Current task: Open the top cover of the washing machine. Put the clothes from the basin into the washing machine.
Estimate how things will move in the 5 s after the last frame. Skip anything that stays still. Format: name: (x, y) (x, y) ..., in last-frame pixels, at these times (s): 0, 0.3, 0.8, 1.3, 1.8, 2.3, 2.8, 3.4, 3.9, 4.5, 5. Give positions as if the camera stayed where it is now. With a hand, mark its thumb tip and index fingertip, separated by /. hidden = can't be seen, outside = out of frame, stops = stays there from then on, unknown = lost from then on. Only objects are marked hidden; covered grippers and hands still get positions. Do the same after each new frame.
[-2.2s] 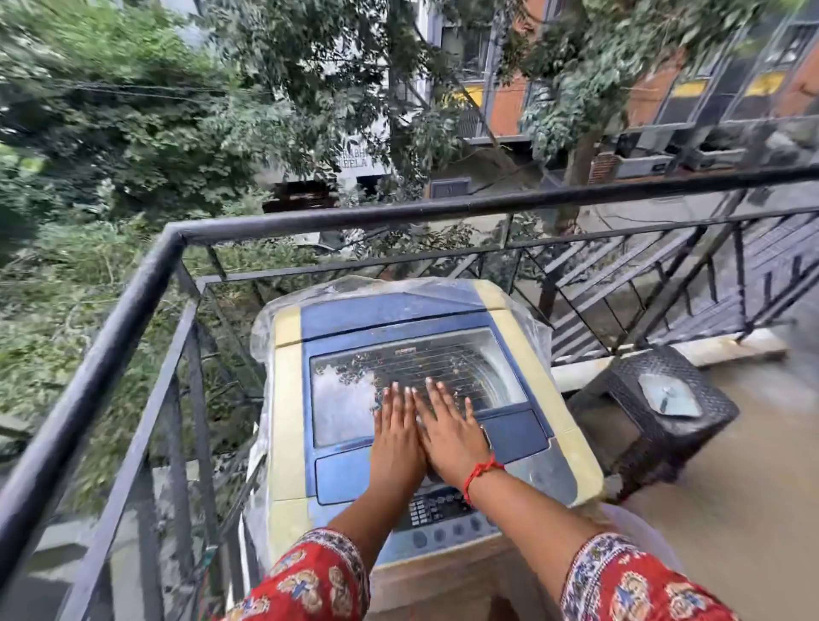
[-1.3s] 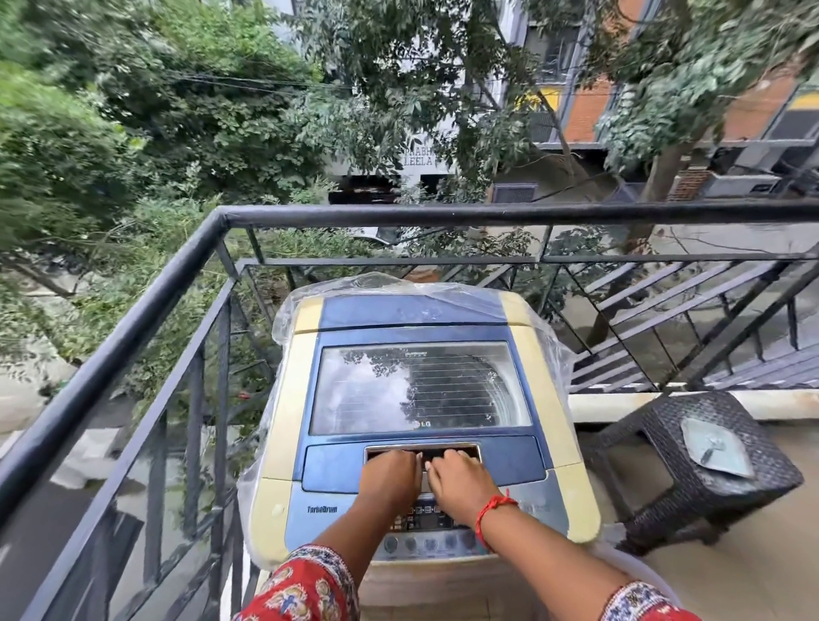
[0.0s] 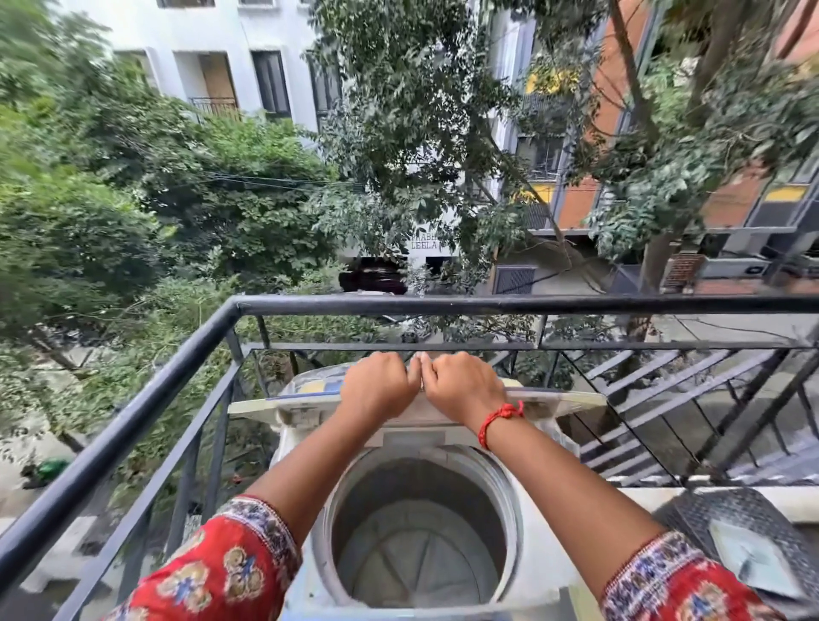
washing machine lid: (417, 407) (416, 382) (412, 353) (413, 348) (415, 351) (410, 354) (413, 367) stops
left hand: (420, 350)/(394, 378) (415, 312)/(396, 345) (411, 263)/(397, 293) (406, 253)/(395, 279) (407, 256)/(399, 281) (413, 250)/(403, 277) (440, 263)/(439, 249) (676, 430)/(699, 380) outside outside outside
right hand: (423, 352)/(437, 373) (421, 312)/(432, 338) (420, 265)/(429, 293) (422, 254)/(432, 278) (414, 257)/(415, 274) (424, 261)/(423, 258) (450, 273)/(446, 242) (696, 430)/(711, 374) outside outside outside

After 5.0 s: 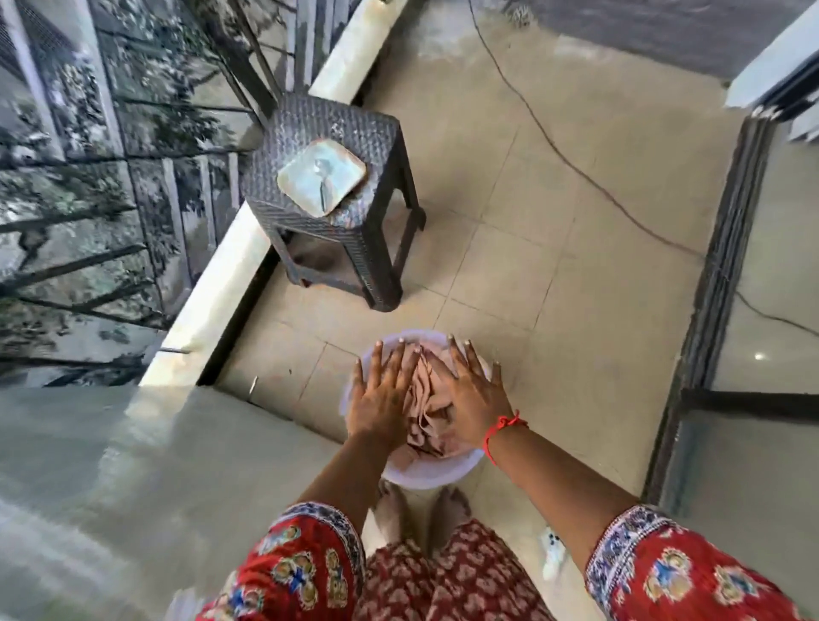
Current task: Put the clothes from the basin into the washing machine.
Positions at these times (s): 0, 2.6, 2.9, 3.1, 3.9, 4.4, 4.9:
peach-brown cloth: (427, 410) hidden (235, 561) hidden hidden hidden outside

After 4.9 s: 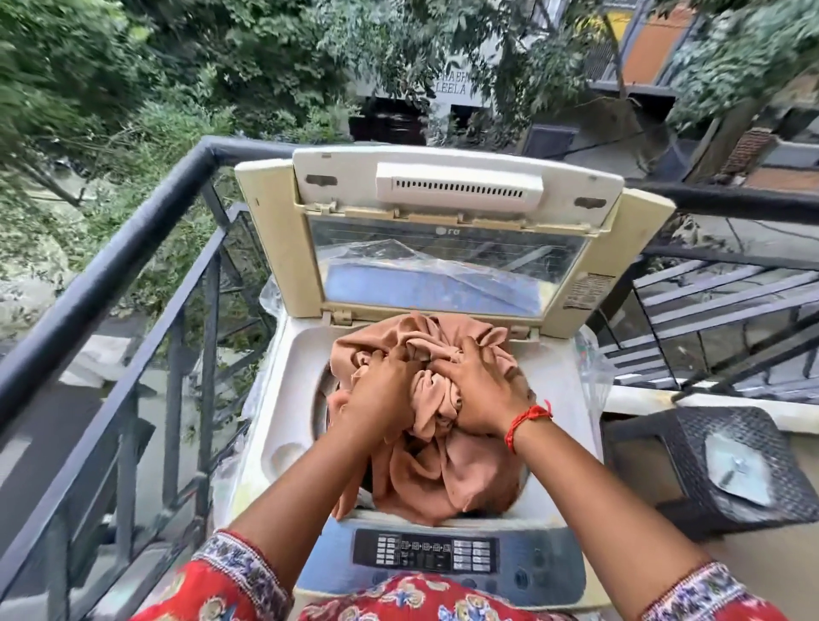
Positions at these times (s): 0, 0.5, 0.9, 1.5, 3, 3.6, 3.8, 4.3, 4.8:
peach-brown cloth: (433, 416) (420, 426) (427, 434) stops
left hand: (414, 401)/(421, 368) (407, 428)/(415, 377) (411, 426)/(408, 388) (467, 446)/(483, 404) outside outside/(603, 604) outside/(595, 605) outside/(580, 600) outside/(578, 616)
right hand: (443, 407)/(429, 370) (449, 435)/(424, 383) (437, 454)/(424, 392) (478, 474)/(485, 414) outside outside outside/(598, 611) (537, 620)/(577, 606) outside/(570, 620)

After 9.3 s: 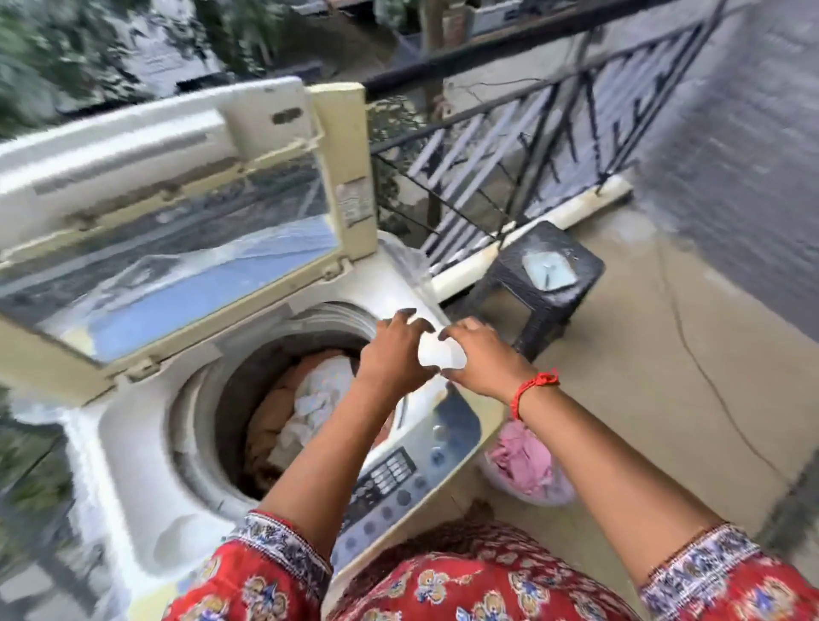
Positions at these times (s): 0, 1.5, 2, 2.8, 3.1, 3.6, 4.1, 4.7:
pink cloth: (521, 457) (521, 457) (521, 457) (509, 451) (509, 451) (514, 451) (557, 418) (656, 340)
left hand: (439, 369)/(431, 329) (554, 442)/(558, 391) (513, 458)/(527, 421) (495, 453)/(509, 429) (494, 459)/(506, 430) (508, 453)/(508, 444) (551, 424)/(553, 407) (643, 343)/(634, 328)
right hand: (443, 374)/(441, 339) (559, 437)/(570, 403) (526, 474)/(534, 431) (511, 452)/(511, 433) (515, 457)/(512, 435) (520, 451)/(515, 437) (569, 418)/(562, 405) (680, 337)/(653, 305)

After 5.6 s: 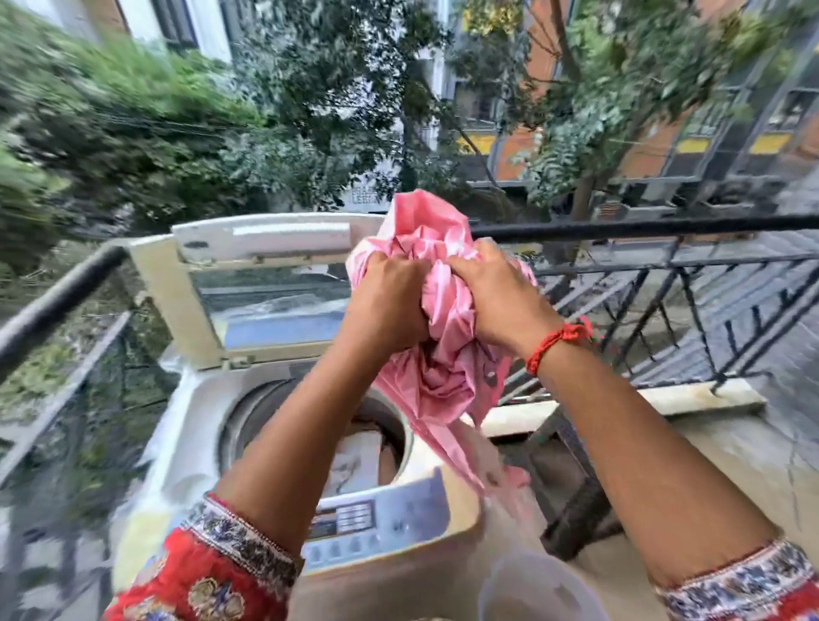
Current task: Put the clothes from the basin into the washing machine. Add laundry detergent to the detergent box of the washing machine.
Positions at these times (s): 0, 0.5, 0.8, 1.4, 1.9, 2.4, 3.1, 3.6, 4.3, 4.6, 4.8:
pink cloth: (438, 314) (291, 337) (303, 371) (332, 452) (331, 441) (331, 441) (331, 441) (331, 441) (331, 441) hidden hidden
left hand: (428, 308)/(420, 287) (283, 324)/(285, 295) (289, 379)/(293, 347) (309, 406)/(312, 417) (307, 378)/(314, 378) (288, 377)/(311, 384) (290, 389)/(314, 393) (296, 399)/(319, 407) (494, 384)/(494, 388) (583, 408)/(575, 415) (588, 412)/(577, 421)
right hand: (473, 302)/(438, 254) (332, 318)/(301, 280) (328, 377)/(309, 344) (337, 409)/(341, 407) (338, 376)/(334, 368) (347, 372)/(339, 368) (344, 393)/(337, 389) (340, 401)/(327, 398) (494, 397)/(493, 377) (587, 436)/(584, 420) (620, 454)/(616, 446)

